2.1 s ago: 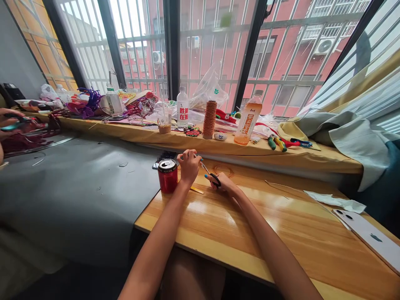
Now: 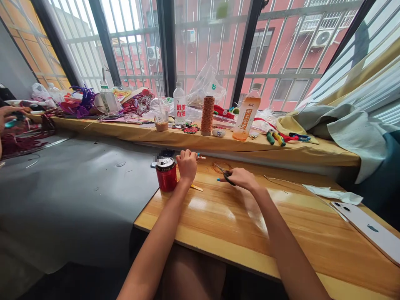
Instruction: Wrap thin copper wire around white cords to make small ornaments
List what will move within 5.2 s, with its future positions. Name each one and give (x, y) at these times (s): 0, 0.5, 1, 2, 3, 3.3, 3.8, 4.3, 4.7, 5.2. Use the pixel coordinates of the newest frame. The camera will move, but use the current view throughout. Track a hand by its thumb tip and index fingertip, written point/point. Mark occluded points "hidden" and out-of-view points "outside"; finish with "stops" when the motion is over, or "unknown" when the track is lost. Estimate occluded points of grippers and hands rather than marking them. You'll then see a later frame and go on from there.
black-handled scissors: (226, 174) (252, 185) stops
white cord ornament wrapped with copper wire: (201, 157) (214, 160) (221, 171) (227, 176) (226, 173) (219, 173) (225, 172) (228, 180) (226, 171) (225, 184)
left hand: (198, 156)/(198, 157) (215, 158)/(217, 162) (223, 170)/(224, 174) (226, 185)/(230, 171) (223, 174)/(224, 176) (222, 172)/(221, 176) (224, 176)/(222, 175) (216, 181)/(221, 180) (208, 173)/(213, 173) (190, 159)/(193, 160)
right hand: (215, 180)/(226, 185) (227, 176)/(228, 172) (222, 175)/(222, 181) (229, 186)/(228, 183) (228, 177)/(224, 176) (226, 172)/(223, 171) (222, 177)/(221, 178) (237, 179)/(231, 180) (238, 176)/(234, 176) (230, 183)/(227, 185)

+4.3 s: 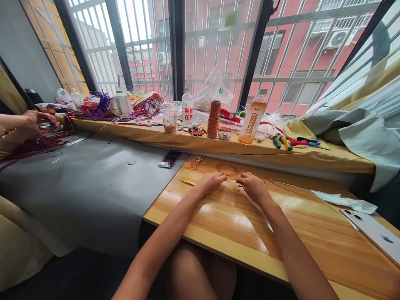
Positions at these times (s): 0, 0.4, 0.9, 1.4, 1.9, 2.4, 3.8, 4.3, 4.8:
yellow tweezers: (189, 182) (189, 182) (189, 182) (189, 182) (209, 185) hidden (264, 176) (257, 160) (229, 173)
white cord ornament wrapped with copper wire: (231, 180) (229, 172) (227, 183) (236, 192) (236, 192) (236, 192) (237, 197) (227, 170) (218, 166)
left hand: (220, 182)/(225, 182) (212, 174)/(217, 175) (195, 160)/(198, 162) (199, 181)/(204, 185) (198, 183)/(202, 184) (202, 181)/(205, 181) (230, 197)/(232, 197) (223, 178)/(232, 172) (221, 172)/(221, 170)
right hand: (241, 182)/(235, 182) (241, 178)/(238, 179) (233, 184)/(230, 186) (266, 168)/(284, 156) (277, 165)/(294, 159) (207, 188)/(203, 176) (261, 171)/(258, 173) (254, 163)/(252, 159) (233, 177)/(227, 172)

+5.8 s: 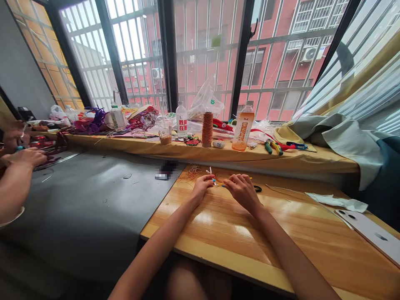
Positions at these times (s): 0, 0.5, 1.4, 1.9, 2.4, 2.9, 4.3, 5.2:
white cord ornament wrapped with copper wire: (212, 178) (213, 177) (215, 180) (218, 176) (218, 174) (222, 174) (208, 178) (207, 178)
left hand: (215, 182)/(215, 178) (216, 183)/(215, 178) (215, 183)/(217, 188) (219, 183)/(218, 181) (217, 183)/(220, 177) (221, 186)/(223, 179) (210, 173)/(209, 173) (211, 173)/(209, 173)
right hand: (226, 185)/(224, 183) (226, 184)/(225, 184) (227, 183)/(228, 185) (223, 185)/(224, 188) (222, 183)/(225, 192) (224, 188)/(229, 193) (220, 189)/(218, 189) (220, 188)/(217, 188)

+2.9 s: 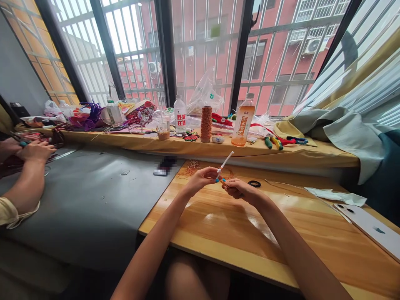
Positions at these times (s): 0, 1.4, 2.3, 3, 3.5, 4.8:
yellow tweezers: (224, 182) (216, 183) stops
white cord ornament wrapped with copper wire: (221, 169) (207, 173) (208, 174) (207, 173) (208, 174) (209, 177)
left hand: (220, 182)/(222, 174) (209, 168)/(208, 168) (210, 169)/(208, 169) (211, 169)/(209, 169) (211, 169)/(209, 170) (211, 175)/(211, 175)
right hand: (223, 183)/(228, 189) (219, 184)/(217, 184) stops

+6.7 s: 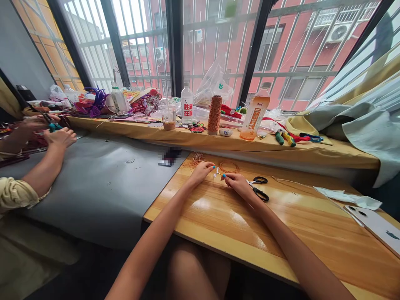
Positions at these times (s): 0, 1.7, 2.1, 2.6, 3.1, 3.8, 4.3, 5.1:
black-handled scissors: (256, 186) (256, 186) (256, 186) (270, 192) (269, 188) (243, 187) (237, 192) (239, 193)
white cord ornament wrapped with copper wire: (217, 171) (203, 197) (217, 203) (221, 198) (221, 199) (224, 200) (226, 205) (225, 206)
left hand: (215, 168)/(218, 168) (209, 195)/(202, 198) (219, 193)/(218, 195) (219, 194)/(226, 195) (222, 201)/(223, 199) (222, 208)/(229, 207) (221, 216)/(230, 213) (221, 216)/(229, 213)

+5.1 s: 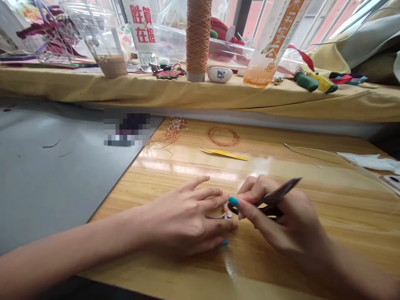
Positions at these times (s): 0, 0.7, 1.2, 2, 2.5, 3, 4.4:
black-handled scissors: (266, 203) (248, 209) (264, 203) (304, 167) (312, 179) stops
yellow tweezers: (225, 154) (225, 154) (225, 154) (225, 154) (222, 154) (230, 171) (221, 160)
white cord ornament wrapped with copper wire: (226, 212) (225, 215) (225, 212) (218, 211) (216, 211) (188, 157) (199, 154)
left hand: (221, 239)/(233, 226) (219, 239)/(232, 227) (219, 238)/(233, 226) (216, 222)/(236, 202) (211, 200)/(216, 204) (186, 151)/(191, 148) (195, 145)/(196, 145)
right hand: (235, 202)/(239, 214) (231, 205)/(233, 219) (232, 201)/(237, 215) (287, 172)/(296, 156) (233, 166)/(233, 153) (251, 177)/(246, 173) (227, 167)/(217, 158)

